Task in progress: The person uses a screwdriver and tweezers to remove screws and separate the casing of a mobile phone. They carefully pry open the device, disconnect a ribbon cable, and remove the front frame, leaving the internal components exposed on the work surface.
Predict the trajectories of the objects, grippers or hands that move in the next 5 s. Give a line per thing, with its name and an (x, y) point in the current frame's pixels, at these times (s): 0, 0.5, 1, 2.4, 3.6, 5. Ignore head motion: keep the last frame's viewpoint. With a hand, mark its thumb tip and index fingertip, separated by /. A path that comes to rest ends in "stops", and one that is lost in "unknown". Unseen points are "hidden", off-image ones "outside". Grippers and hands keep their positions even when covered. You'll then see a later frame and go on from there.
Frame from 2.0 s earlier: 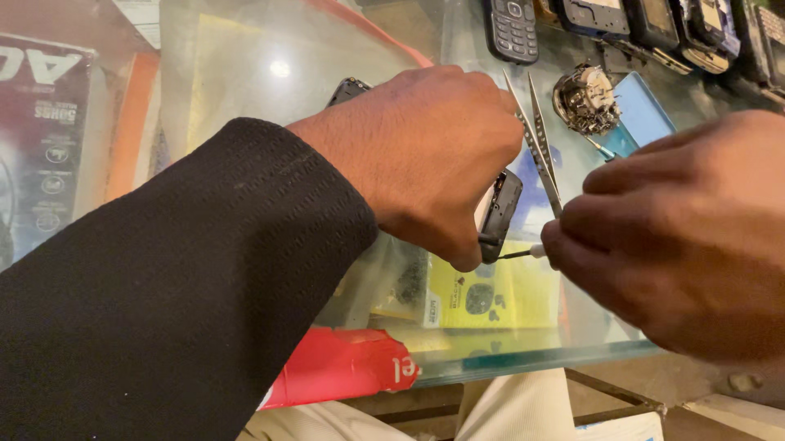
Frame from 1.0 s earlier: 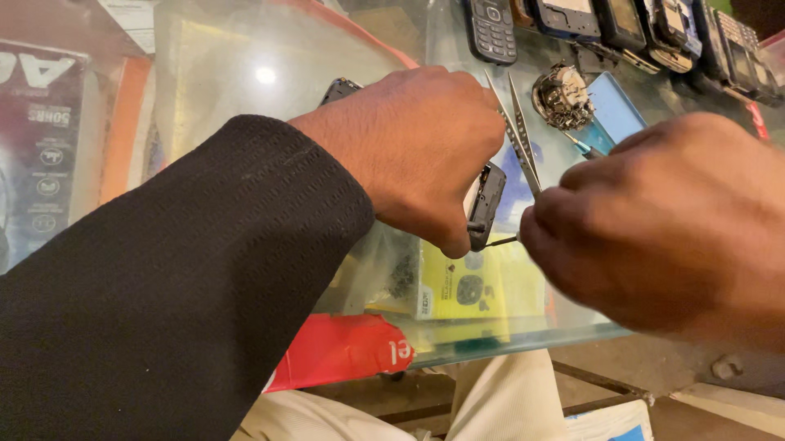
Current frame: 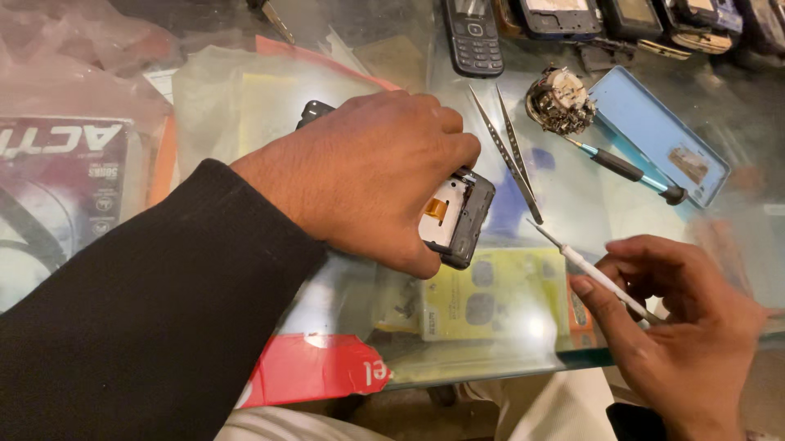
white precision screwdriver: (599, 276) (581, 271) (629, 293) outside stops
smartphone chassis with metal plate: (442, 208) (454, 222) (466, 236) (593, 244) (593, 245) (641, 242)
black plastic phone frame: (466, 218) (486, 231) (494, 249) (563, 246) (559, 244) (606, 245)
display panel with orange ribbon cable: hidden hidden hidden (627, 223) (615, 233) (672, 228)
left hand: (427, 256)/(433, 176) (454, 276)/(480, 181) (453, 292)/(512, 187) (613, 414)/(540, 357) (590, 378)/(565, 341) (594, 394)/(569, 345)
right hand: (587, 275)/(617, 243) (587, 277)/(609, 265) (625, 298)/(661, 284) (640, 331)/(537, 255) (616, 311)/(531, 253) (681, 303)/(570, 224)

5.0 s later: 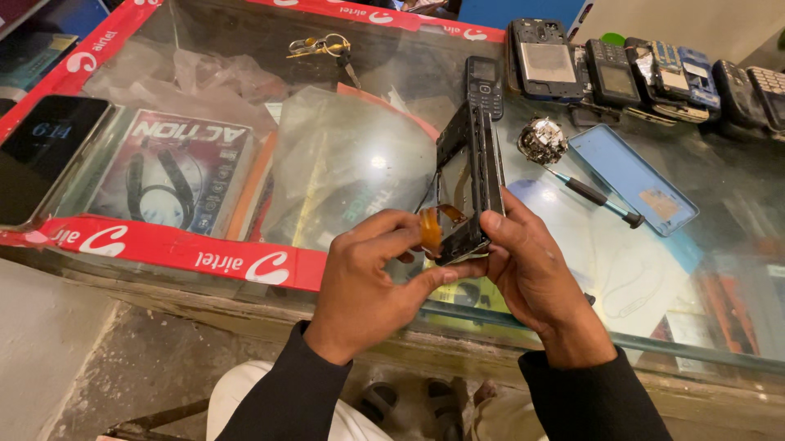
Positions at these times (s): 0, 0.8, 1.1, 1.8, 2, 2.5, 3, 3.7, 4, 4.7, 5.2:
smartphone chassis with metal plate: (478, 181) (464, 180) (456, 184) (454, 188) (450, 189) (453, 192) (439, 190) (494, 194) (482, 195) (492, 201) (455, 181)
black plastic phone frame: (459, 181) (447, 177) (446, 181) (449, 184) (446, 187) (444, 190) (433, 189) (472, 190) (461, 188) (466, 195) (443, 176)
display panel with orange ribbon cable: (494, 174) hidden hidden hidden hidden hidden hidden (508, 198) (500, 203) (510, 201) (491, 201)
left hand: (447, 273)/(433, 237) (439, 269)/(439, 239) (439, 258)/(434, 231) (440, 269)/(429, 237) (442, 270)/(431, 235) (435, 274)/(423, 241) (448, 279)/(432, 230) (423, 284)/(434, 246) (433, 293)/(424, 255) (442, 301)/(439, 244) (418, 271)/(408, 231)
right hand: (492, 213)/(460, 183) (488, 210)/(448, 207) (493, 206)/(452, 211) (481, 229)/(482, 189) (485, 236)/(488, 179) (480, 248)/(486, 180) (485, 241)/(483, 187) (516, 222)/(515, 164) (494, 252)/(518, 150) (457, 274)/(553, 144) (467, 264)/(542, 143)

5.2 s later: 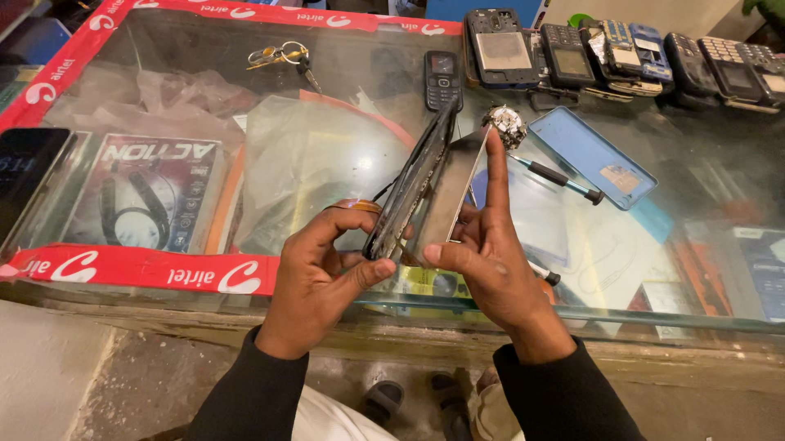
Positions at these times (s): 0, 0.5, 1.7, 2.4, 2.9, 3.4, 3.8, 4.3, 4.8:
smartphone chassis with metal plate: (415, 179) (419, 177) (412, 182) (406, 171) (400, 162) (410, 166) (424, 170) (425, 165) (352, 132)
black plastic phone frame: (402, 175) (400, 170) (385, 170) (361, 158) (376, 147) (387, 150) (382, 150) (397, 158) (329, 137)
display panel with orange ribbon cable: (450, 194) (461, 189) (450, 190) (445, 182) (422, 192) (427, 193) (384, 180) (383, 178) (401, 216)
left hand: (389, 264)/(377, 229) (402, 275)/(379, 238) (378, 260)/(366, 233) (392, 255)/(372, 231) (396, 241)/(372, 225) (405, 252)/(385, 222) (414, 252)/(386, 227) (417, 262)/(394, 227) (365, 215)/(347, 208)
right hand: (432, 253)/(492, 136) (435, 250)/(499, 137) (418, 260)/(483, 134) (420, 256)/(466, 131) (427, 220)/(414, 191) (405, 240)/(407, 224) (400, 241)/(410, 224) (409, 236)/(404, 212) (432, 245)/(433, 240)

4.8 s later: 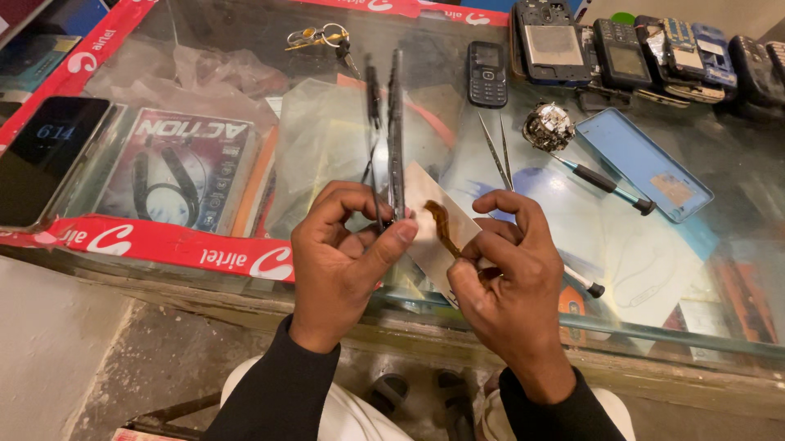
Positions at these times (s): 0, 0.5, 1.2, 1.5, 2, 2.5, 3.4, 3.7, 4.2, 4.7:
smartphone chassis with metal plate: (397, 141) (368, 130) (425, 168) (443, 170) (473, 176) (454, 169) (448, 175) (438, 176) stops
black plastic phone frame: (374, 145) (337, 134) (425, 162) (437, 164) (451, 167) (431, 166) (429, 173) (420, 175) stops
display panel with orange ribbon cable: (437, 227) (457, 228) (306, 211) (302, 163) (307, 184) stops
left hand: (404, 227)/(385, 217) (395, 203)/(374, 204) (440, 249)/(432, 219) (446, 250)/(431, 220) (445, 259)/(417, 228) (429, 271)/(424, 240) (430, 257)/(426, 223) (433, 261)/(427, 223) (436, 266)/(426, 226) (434, 271)/(428, 223)
right hand: (467, 259)/(468, 254) (506, 238)/(504, 218) (343, 267)/(347, 205) (318, 216)/(322, 180) (471, 226)/(470, 188) (450, 261)/(458, 185) (446, 268)/(443, 226) (440, 263)/(448, 249) (446, 266)/(450, 253) (447, 267)/(452, 249)

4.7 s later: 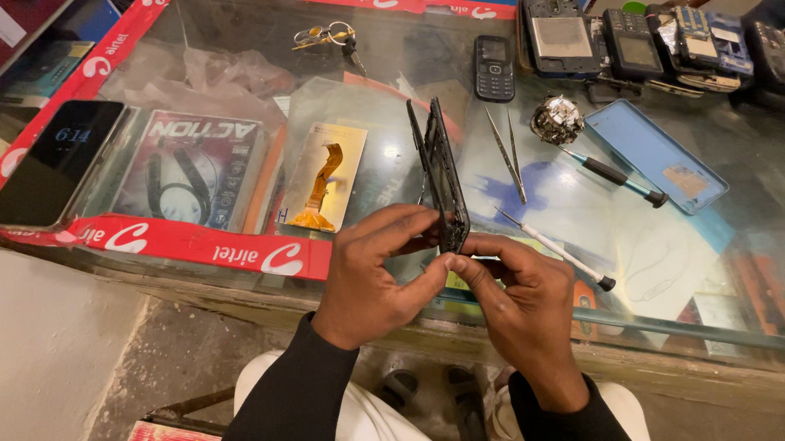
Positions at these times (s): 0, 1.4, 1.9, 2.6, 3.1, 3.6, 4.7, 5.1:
smartphone chassis with metal plate: (446, 174) (453, 169) (460, 170) (483, 161) (466, 168) (456, 164) stops
black plastic phone frame: (426, 172) (435, 170) (389, 176) (356, 195) (350, 200) (384, 168) (352, 239) (351, 243)
left hand: (443, 262)/(437, 215) (441, 254)/(443, 217) (446, 249)/(433, 212) (422, 245)/(424, 237) (423, 250)/(419, 243) (424, 228)/(407, 193) (428, 252)/(441, 245) (432, 256)/(443, 248)
right hand: (455, 258)/(461, 242) (476, 240)/(490, 195) (485, 229)/(480, 213) (503, 222)/(505, 207) (472, 226)/(503, 187) (473, 233)/(477, 208) (464, 264)/(465, 233) (463, 267)/(465, 235)

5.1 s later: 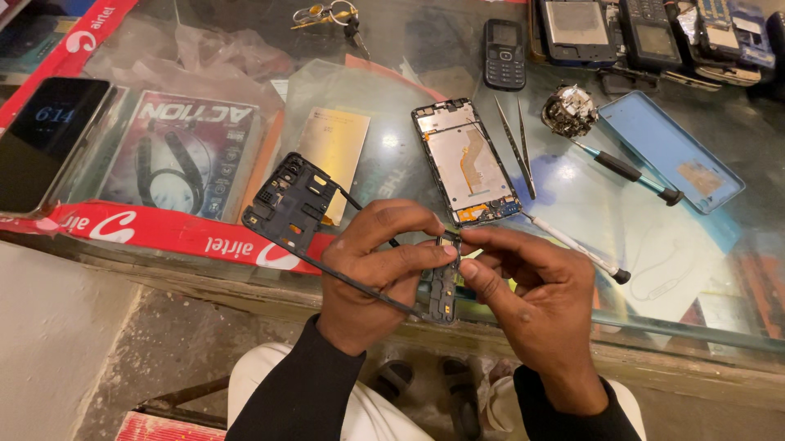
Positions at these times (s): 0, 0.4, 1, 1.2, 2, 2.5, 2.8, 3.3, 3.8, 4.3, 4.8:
black plastic phone frame: (351, 239) (348, 239) (361, 265) (381, 275) (480, 263) (460, 245) stops
left hand: (435, 255)/(448, 248) (433, 253)/(448, 248) (450, 245)/(476, 243) (423, 247)/(468, 223) (443, 222)/(431, 177) (468, 206)/(471, 196) (470, 206)/(474, 194) (475, 214)/(472, 203) (475, 212)/(471, 200) (473, 210)/(472, 197) (467, 215)/(472, 195)
right hand: (466, 266)/(470, 233) (468, 267)/(467, 237) (482, 251)/(492, 212) (501, 237)/(507, 210) (507, 228)/(512, 202) (520, 213)/(509, 190) (514, 216)/(506, 192) (513, 215)/(501, 194) (519, 215)/(511, 190) stops

